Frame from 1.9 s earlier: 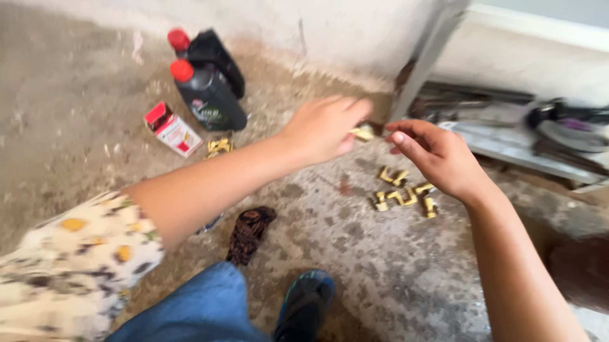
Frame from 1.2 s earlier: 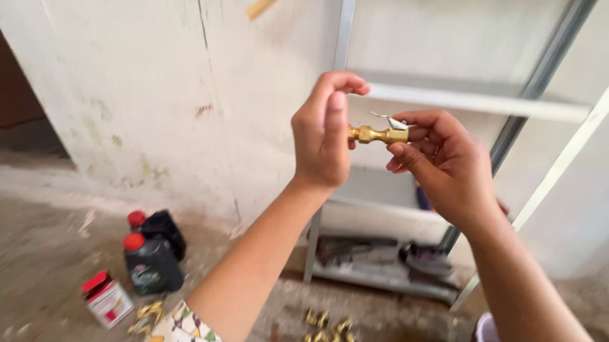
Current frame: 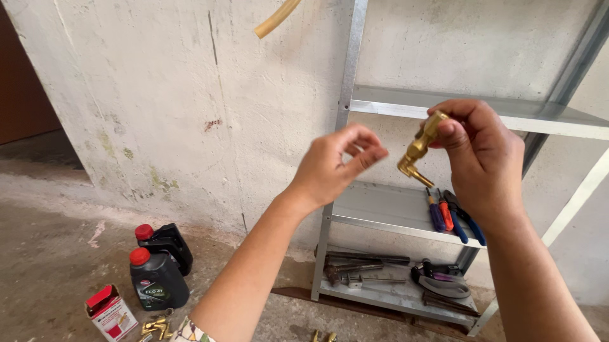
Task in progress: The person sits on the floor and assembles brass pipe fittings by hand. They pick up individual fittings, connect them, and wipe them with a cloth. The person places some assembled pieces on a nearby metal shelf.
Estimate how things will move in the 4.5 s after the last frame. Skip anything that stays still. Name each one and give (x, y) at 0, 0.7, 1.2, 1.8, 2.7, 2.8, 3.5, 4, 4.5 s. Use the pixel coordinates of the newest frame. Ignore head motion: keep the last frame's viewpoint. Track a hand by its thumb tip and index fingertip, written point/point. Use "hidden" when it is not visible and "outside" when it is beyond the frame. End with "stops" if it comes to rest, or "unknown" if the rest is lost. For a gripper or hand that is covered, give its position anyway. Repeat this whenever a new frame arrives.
brass air chuck with metal clip: (427, 134) (417, 131) (419, 138) (415, 136) (414, 146) (416, 146) (409, 155) (389, 143) (398, 145)
brass barbed elbow fitting: (410, 170) (378, 138) (383, 131) (381, 132) (378, 123) (380, 125) (384, 142) (361, 124) (364, 124)
left hand: (387, 156)/(382, 156) (382, 141)/(378, 146) (392, 134)/(379, 129) (392, 136)/(370, 132) (386, 123)/(371, 122) (390, 127)/(374, 124) (390, 141)/(381, 140) (368, 126)/(356, 124) (372, 127)/(361, 123)
right hand: (439, 118)/(436, 113) (435, 138)/(429, 116) (438, 136)/(425, 119) (413, 154)/(423, 147) (495, 118)/(405, 140) (502, 110)/(408, 132) (426, 150)/(409, 127) (395, 174)/(403, 152) (436, 151)/(448, 135)

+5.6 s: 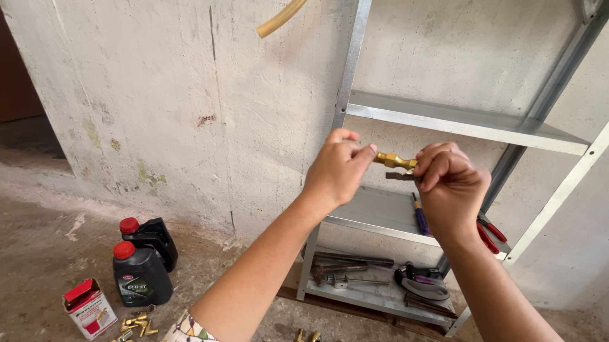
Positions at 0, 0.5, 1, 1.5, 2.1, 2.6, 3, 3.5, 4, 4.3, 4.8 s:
brass air chuck with metal clip: (402, 163) (381, 157) (398, 168) (385, 196) (368, 211) (321, 312) (248, 309) (187, 279) (257, 260) (315, 245) (328, 254)
brass barbed elbow fitting: (379, 158) (370, 144) (373, 167) (349, 143) (325, 167) (294, 283) (278, 341) (278, 341) (278, 341) (278, 341) hidden
dark patterned cloth: hidden hidden hidden hidden hidden hidden outside outside (293, 266) (340, 276) (361, 277)
left hand: (376, 148)/(366, 167) (365, 134)/(351, 149) (368, 158)/(353, 180) (342, 138)/(340, 166) (346, 173)/(335, 171) (312, 298)/(305, 299) (268, 290)/(254, 317) (204, 278)/(199, 287) (284, 228)/(307, 232) (306, 228)/(330, 226) (302, 236)/(341, 249)
right hand: (420, 168)/(423, 191) (393, 160)/(377, 163) (406, 172)/(402, 187) (385, 206)/(389, 215) (374, 217)/(377, 208) (323, 321)/(322, 313) (257, 317)/(269, 294) outside (280, 267)/(290, 254) (325, 273)/(329, 260) (348, 276)/(352, 261)

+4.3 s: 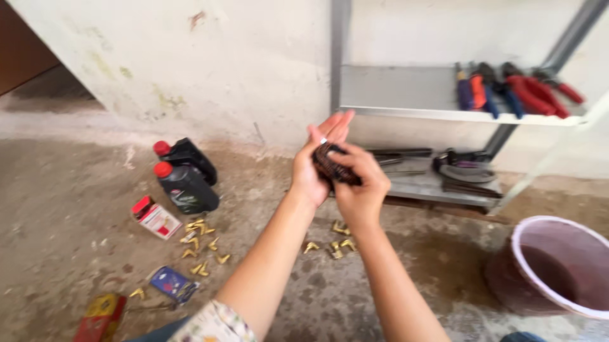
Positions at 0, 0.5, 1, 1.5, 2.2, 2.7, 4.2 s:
brass air chuck with metal clip: (324, 143) (340, 150) (357, 158) (364, 152) (356, 170) (334, 177) hidden
brass barbed elbow fitting: (311, 247) hidden hidden hidden hidden hidden (318, 221)
dark patterned cloth: (334, 165) (356, 161) (388, 172) (412, 165) (380, 165) (352, 183) (367, 201)
left hand: (309, 126)/(338, 119) (304, 135)/(353, 141) (360, 174)/(356, 151) (363, 140)/(370, 138) (353, 140)/(378, 123) (339, 154)/(373, 139) (318, 231)/(318, 228)
right hand: (336, 170)/(336, 155) (359, 168)/(361, 150) (383, 168)/(390, 155) (420, 156)/(430, 146) (387, 167)/(393, 154) (359, 189)/(364, 174) (379, 211)/(377, 197)

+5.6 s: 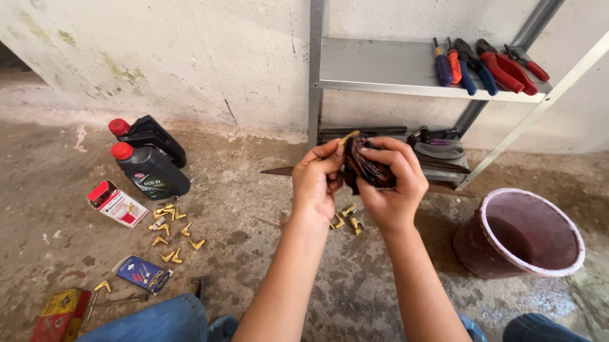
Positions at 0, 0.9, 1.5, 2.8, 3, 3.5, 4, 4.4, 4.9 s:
brass air chuck with metal clip: hidden (335, 165) (330, 164) (317, 161) (324, 163) (326, 163) (319, 165) (309, 166) (332, 191)
brass barbed elbow fitting: (350, 137) (355, 151) hidden (345, 145) (352, 146) (361, 150) (354, 154) (343, 154) (343, 166)
dark patterned cloth: (367, 164) (385, 161) (376, 166) (385, 166) (375, 163) (376, 176) (381, 168) (398, 173) (518, 239)
left hand: (341, 152)/(336, 144) (366, 166)/(361, 134) (357, 171)/(363, 141) (347, 148)/(342, 137) (351, 148)/(350, 149) (357, 154)/(358, 143) (353, 158)/(348, 146) (336, 154)/(332, 145) (340, 165)/(346, 158)
right hand: (365, 172)/(368, 155) (391, 164)/(387, 142) (384, 177)/(375, 154) (390, 172)/(387, 150) (373, 176)/(370, 158) (373, 179)/(371, 162) (382, 172)/(382, 157) (403, 176)/(400, 158) (459, 187)/(485, 164)

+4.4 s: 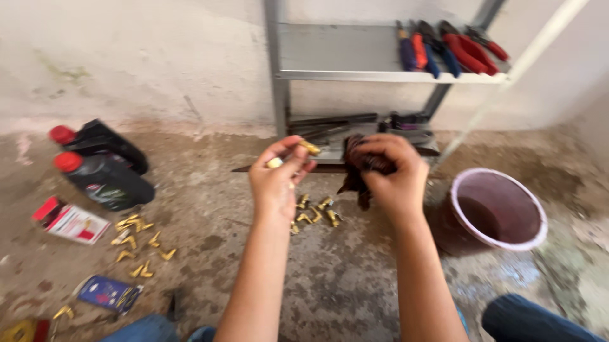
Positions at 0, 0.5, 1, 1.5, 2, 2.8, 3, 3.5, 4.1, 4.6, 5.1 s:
brass air chuck with metal clip: (275, 163) (303, 186) (316, 185) (286, 166) (280, 159) (311, 142) (317, 137) (323, 135) (317, 128) (334, 135) (330, 135)
brass barbed elbow fitting: (310, 147) (312, 159) (328, 151) (306, 165) (301, 165) (339, 146) (350, 140) (362, 135) (358, 133) (377, 132) (369, 135)
dark patterned cloth: (364, 165) (481, 222) stops
left hand: (303, 148)/(297, 139) (309, 159)/(315, 150) (321, 156)/(331, 144) (268, 144)/(275, 133) (254, 141)/(267, 119) (280, 129)/(303, 142) (298, 134)/(311, 126) (315, 144)/(319, 114) (309, 138)/(308, 108) (323, 142)/(326, 112) (319, 142)/(321, 113)
right hand: (371, 166)/(367, 148) (428, 171)/(451, 147) (331, 164)/(334, 141) (311, 176)/(316, 155) (303, 177)/(308, 154) (337, 153)/(345, 132) (349, 148)/(356, 127) (359, 145)/(368, 119) (366, 142)/(368, 114) (390, 126)/(379, 140) (397, 140)/(383, 119)

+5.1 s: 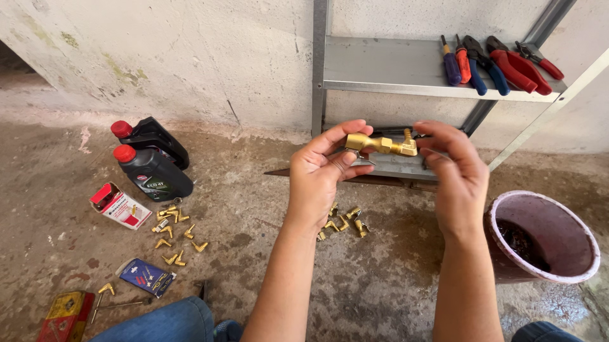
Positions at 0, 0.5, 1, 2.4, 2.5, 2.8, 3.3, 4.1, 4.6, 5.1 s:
brass barbed elbow fitting: (407, 146) (397, 143) (397, 150) (393, 156) (395, 157) (396, 158) (397, 154) stops
left hand: (356, 150)/(362, 122) (347, 147)/(351, 119) (352, 149)/(356, 124) (351, 155)/(360, 133) (352, 155)/(361, 134) (354, 155)/(361, 133) (356, 152)/(360, 131) (361, 148)/(368, 139) (361, 148)/(366, 135) (359, 146)/(363, 135)
right hand: (436, 154)/(423, 132) (417, 178)/(398, 155) (411, 176)/(395, 149) (410, 176)/(391, 136) (392, 172)/(390, 137) (388, 165)/(392, 140) (387, 163)/(394, 136) (389, 161)/(395, 139) (388, 160)/(408, 117) (387, 164)/(405, 121)

